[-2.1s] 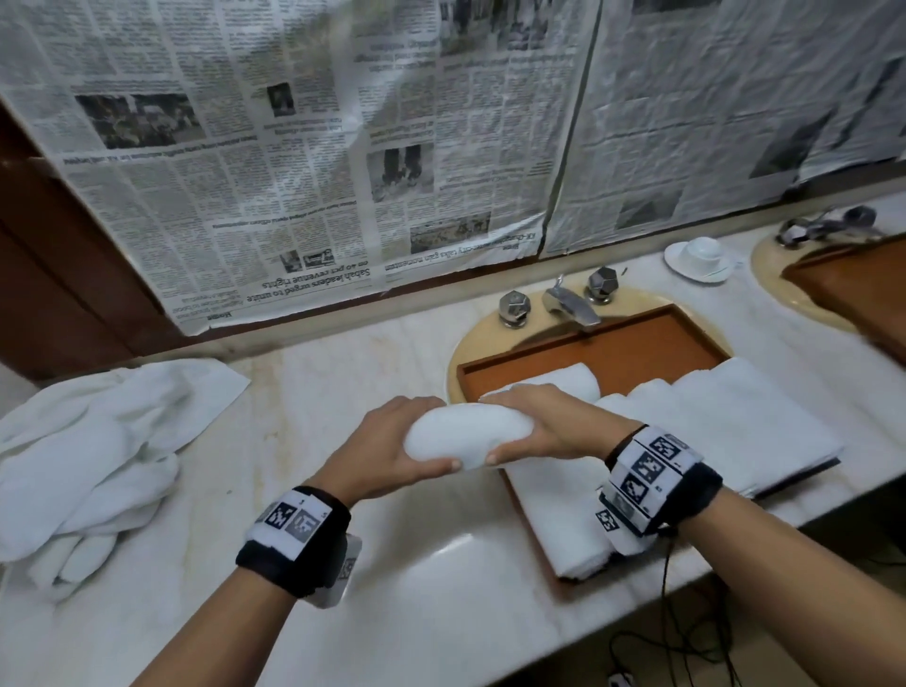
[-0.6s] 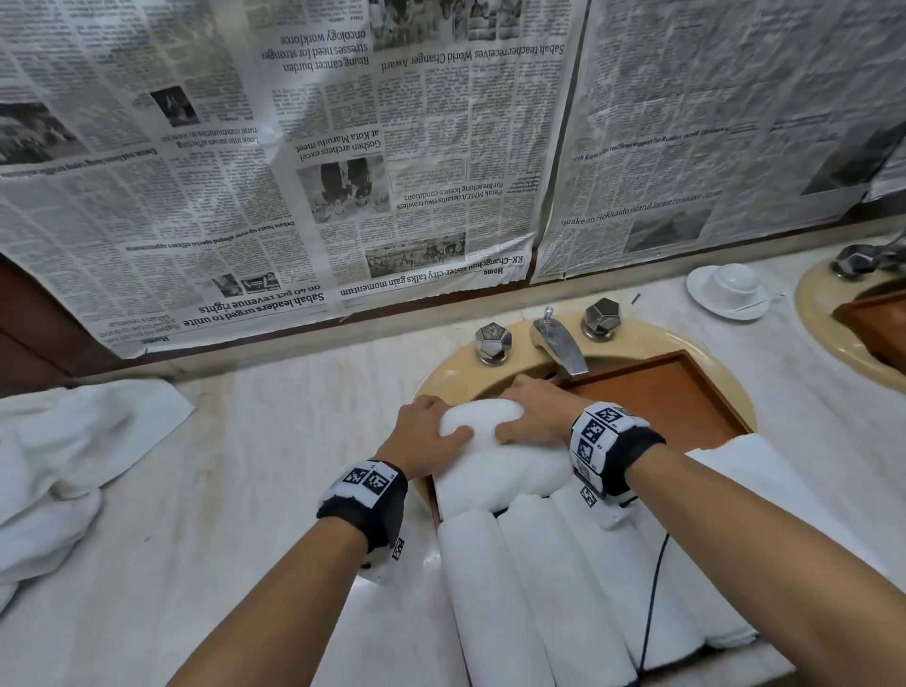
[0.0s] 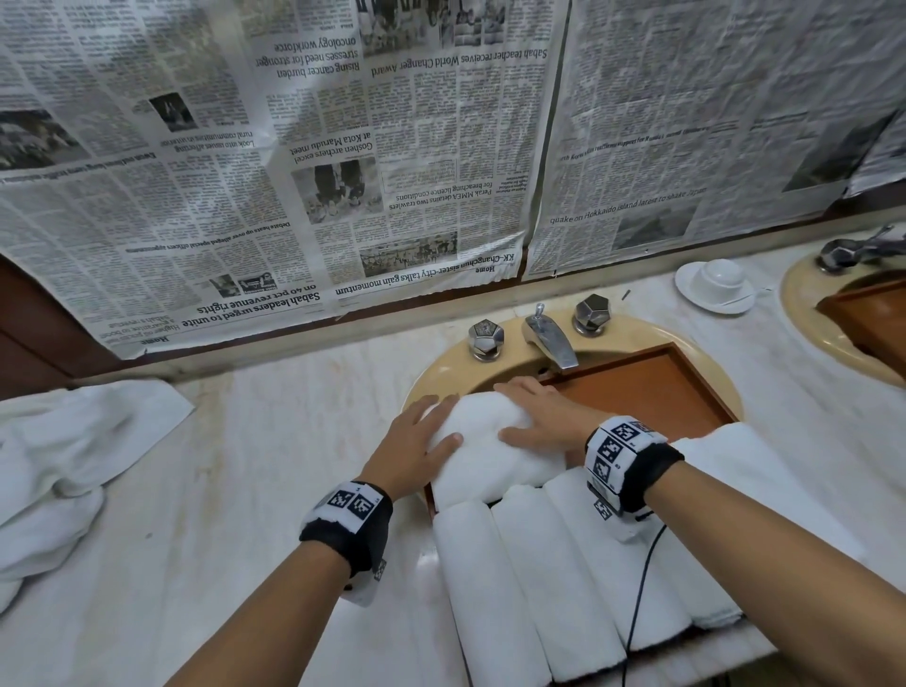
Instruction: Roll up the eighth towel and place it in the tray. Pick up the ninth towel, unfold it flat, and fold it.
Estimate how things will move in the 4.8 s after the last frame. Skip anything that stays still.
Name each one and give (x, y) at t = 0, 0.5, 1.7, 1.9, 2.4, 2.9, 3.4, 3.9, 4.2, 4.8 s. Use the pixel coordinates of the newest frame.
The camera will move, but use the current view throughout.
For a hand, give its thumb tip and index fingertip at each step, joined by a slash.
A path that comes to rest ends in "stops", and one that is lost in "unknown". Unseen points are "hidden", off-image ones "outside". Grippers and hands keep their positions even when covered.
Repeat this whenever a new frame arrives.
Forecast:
white hand towel: (35, 475) (35, 475) (35, 475) (35, 475) (35, 475) (52, 477) (57, 501) (142, 597) (148, 633) (170, 683)
left hand: (457, 432)/(453, 394) (459, 443)/(454, 401) (409, 469)/(393, 425) (338, 501)/(321, 451) (15, 619)/(3, 570) outside outside outside outside outside
right hand: (500, 432)/(496, 385) (501, 445)/(498, 395) (483, 448)/(495, 383) (408, 493)/(420, 418) (114, 611)/(148, 527) (32, 525)/(57, 467) (24, 532)/(29, 537) outside (157, 575)/(174, 503) (106, 620)/(128, 618)

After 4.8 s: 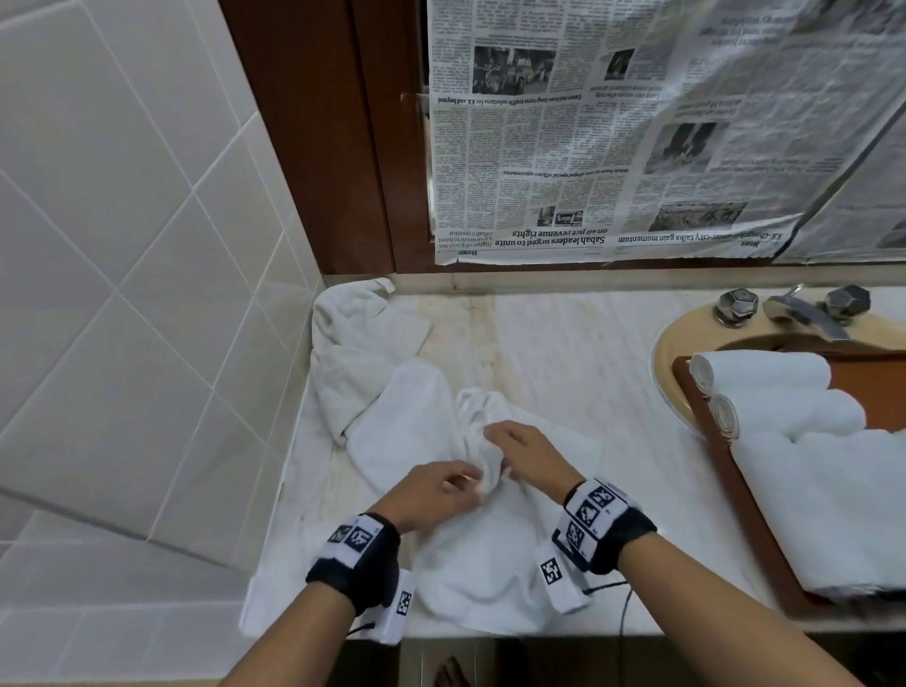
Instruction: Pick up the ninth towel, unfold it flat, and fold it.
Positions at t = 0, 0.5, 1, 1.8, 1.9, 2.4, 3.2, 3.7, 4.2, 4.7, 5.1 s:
white hand towel: (471, 510) (501, 526) (555, 546) (585, 557) (590, 558) (575, 622) (605, 633) outside (623, 674) (590, 584) (564, 535)
left hand: (480, 498)/(482, 482) (465, 410)/(441, 388) (495, 453)/(473, 421) (536, 493)/(517, 505) (550, 491)/(533, 502) (518, 564)/(489, 575) (530, 650)/(525, 651) outside (490, 569)/(481, 576) (437, 437)/(430, 441) (435, 358)/(419, 373)
right hand: (485, 433)/(484, 441) (539, 490)/(548, 502) (611, 497)/(606, 505) (662, 500)/(668, 512) (659, 502)/(664, 513) (634, 564)/(642, 573) (682, 637)/(693, 650) outside (811, 546)/(809, 550) (790, 445)/(786, 441) (737, 374)/(744, 388)

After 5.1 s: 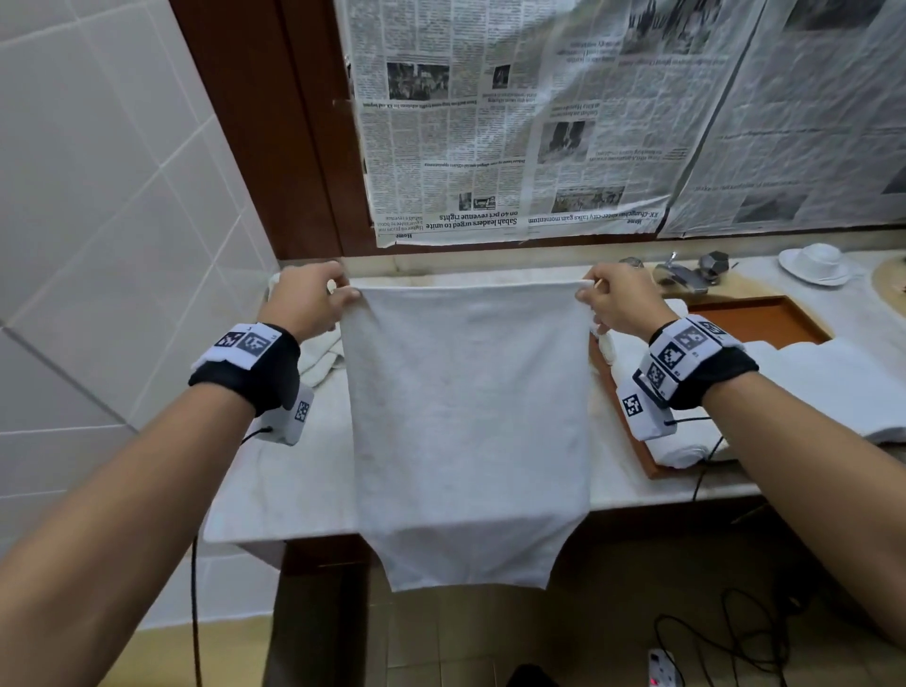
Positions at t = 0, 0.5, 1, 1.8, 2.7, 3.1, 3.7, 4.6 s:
white hand towel: (469, 429) (474, 394) (473, 378) (469, 371) (476, 379) (474, 384) (471, 386) (469, 371)
left hand: (354, 285)/(343, 298) (373, 267)/(371, 274) (390, 273)/(391, 275) (426, 334)/(408, 325) (437, 368)/(419, 356) (429, 398)/(412, 378) (434, 429)/(416, 404) (526, 301)/(512, 302)
right hand: (579, 289)/(584, 298) (552, 265)/(554, 270) (532, 267)/(532, 270) (492, 329)/(496, 309) (507, 358)/(516, 345) (530, 381)/(538, 363) (533, 413)/(544, 390) (545, 351)/(551, 351)

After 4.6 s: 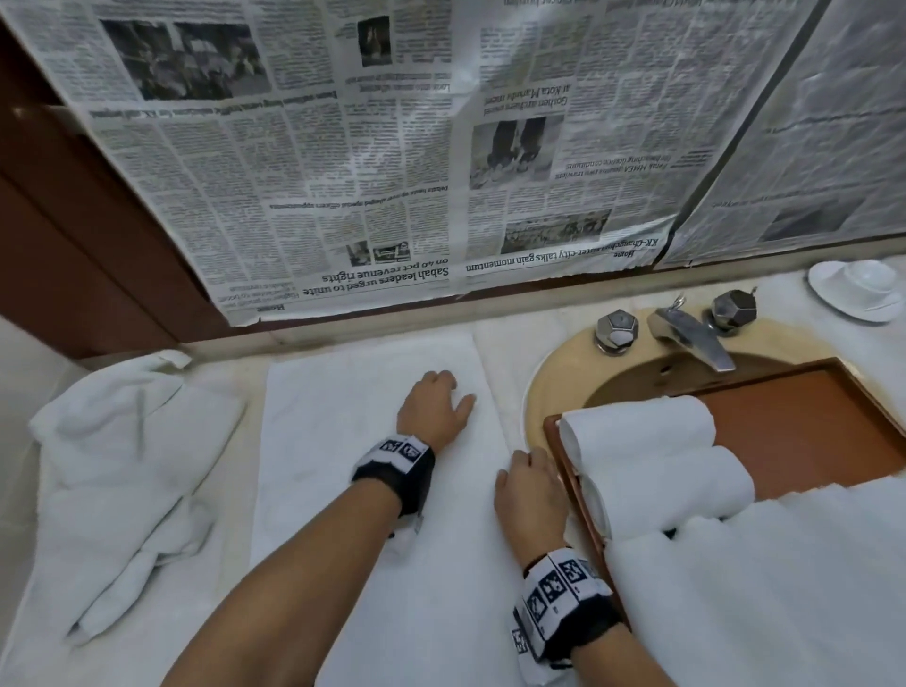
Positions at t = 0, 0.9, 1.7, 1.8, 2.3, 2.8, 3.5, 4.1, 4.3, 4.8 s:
white hand towel: (389, 531) (395, 522) (328, 533) (319, 539) (301, 545) (304, 540) (373, 533) (379, 545) stops
left hand: (471, 397)/(452, 392) (466, 369)/(472, 367) (302, 379)/(299, 372) (279, 389)/(276, 383) (252, 394)/(257, 391) (235, 408)/(236, 406) (321, 387)/(321, 389) (314, 437)/(316, 460) (318, 445)/(319, 460) (326, 440)/(330, 407)
right hand: (503, 482)/(511, 479) (516, 467)/(519, 478) (331, 463)/(340, 458) (302, 478)/(308, 475) (293, 484)/(303, 496) (280, 498)/(290, 504) (364, 491)/(372, 482) (315, 558)/(318, 563) (319, 573)/(319, 565) (354, 508)/(376, 465)

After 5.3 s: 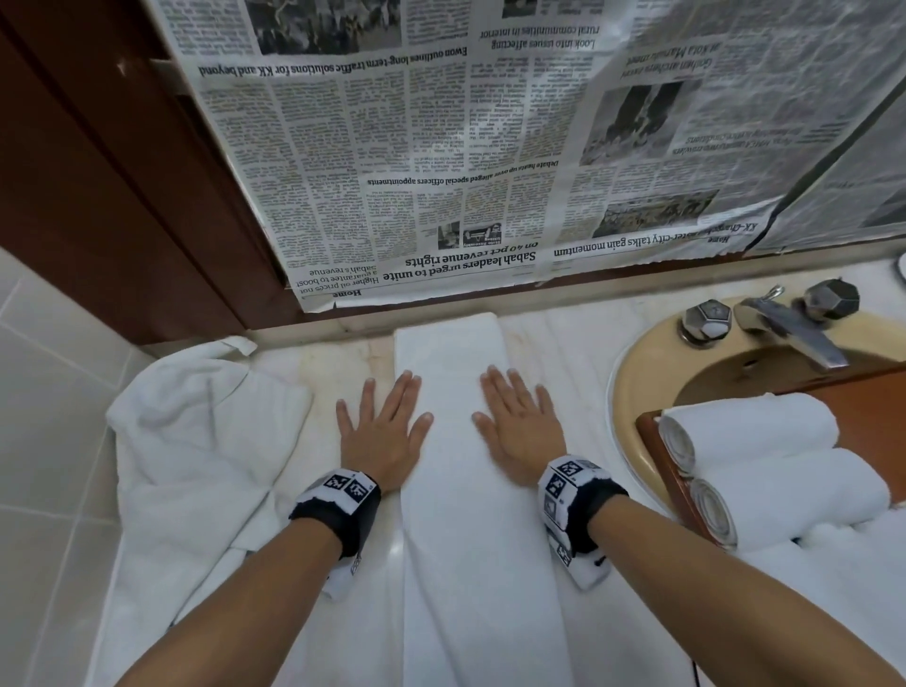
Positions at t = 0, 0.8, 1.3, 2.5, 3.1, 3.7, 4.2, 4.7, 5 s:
white hand towel: (471, 503) (467, 514) (481, 528) (489, 583) (495, 587) (488, 553) (485, 509) (483, 521) (486, 528)
left hand: (424, 414)/(415, 378) (427, 382)/(402, 350) (448, 458)/(425, 407) (414, 501)/(402, 517) (412, 500)/(401, 494) (446, 517)/(434, 465) (441, 430)/(424, 393) (452, 470)/(438, 426) (455, 493)/(432, 446)
right hand: (480, 414)/(486, 375) (501, 430)/(506, 387) (504, 438)/(502, 401) outside/(464, 659) outside (472, 513)/(469, 459) (470, 411)/(470, 372) (486, 481)/(480, 434) (497, 465)/(496, 419)

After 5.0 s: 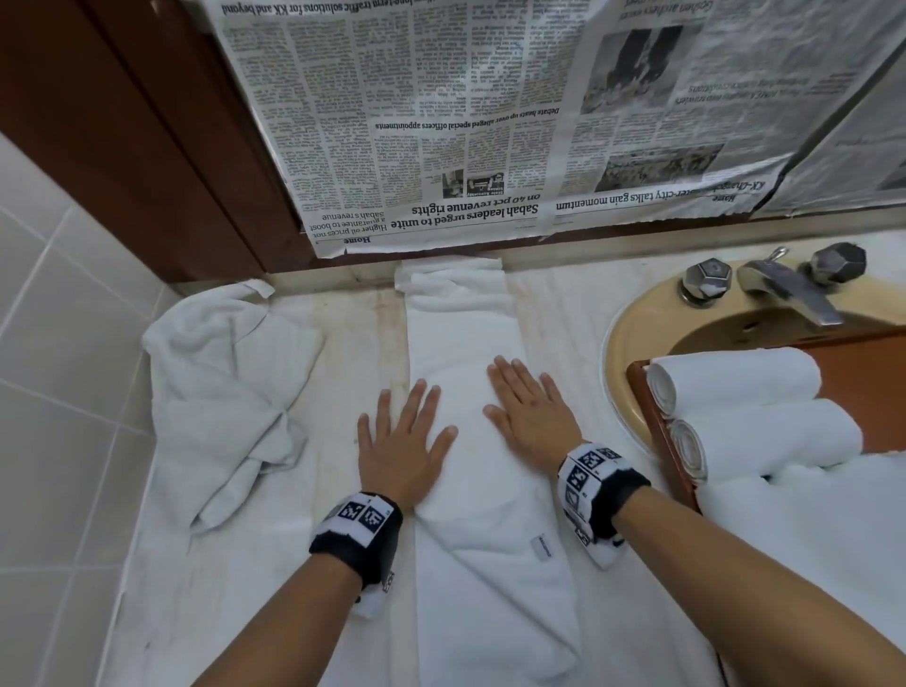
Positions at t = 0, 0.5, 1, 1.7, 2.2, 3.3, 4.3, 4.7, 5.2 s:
white hand towel: (477, 460) (480, 477) (481, 497) (483, 450) (489, 484) (496, 507) (496, 511) stops
left hand: (450, 426)/(432, 386) (451, 518)/(439, 471) (456, 556)/(438, 496) (459, 487)/(443, 446) (462, 550)/(444, 489) (454, 598)/(446, 535) (445, 639)/(443, 589) (449, 646)/(447, 599) (470, 679)/(455, 602)
right hand: (491, 405)/(493, 365) (531, 559)/(536, 512) (531, 590)/(529, 555) (551, 531)/(545, 518) outside outside outside/(557, 635) (569, 651)/(556, 594) (573, 648)/(579, 567)

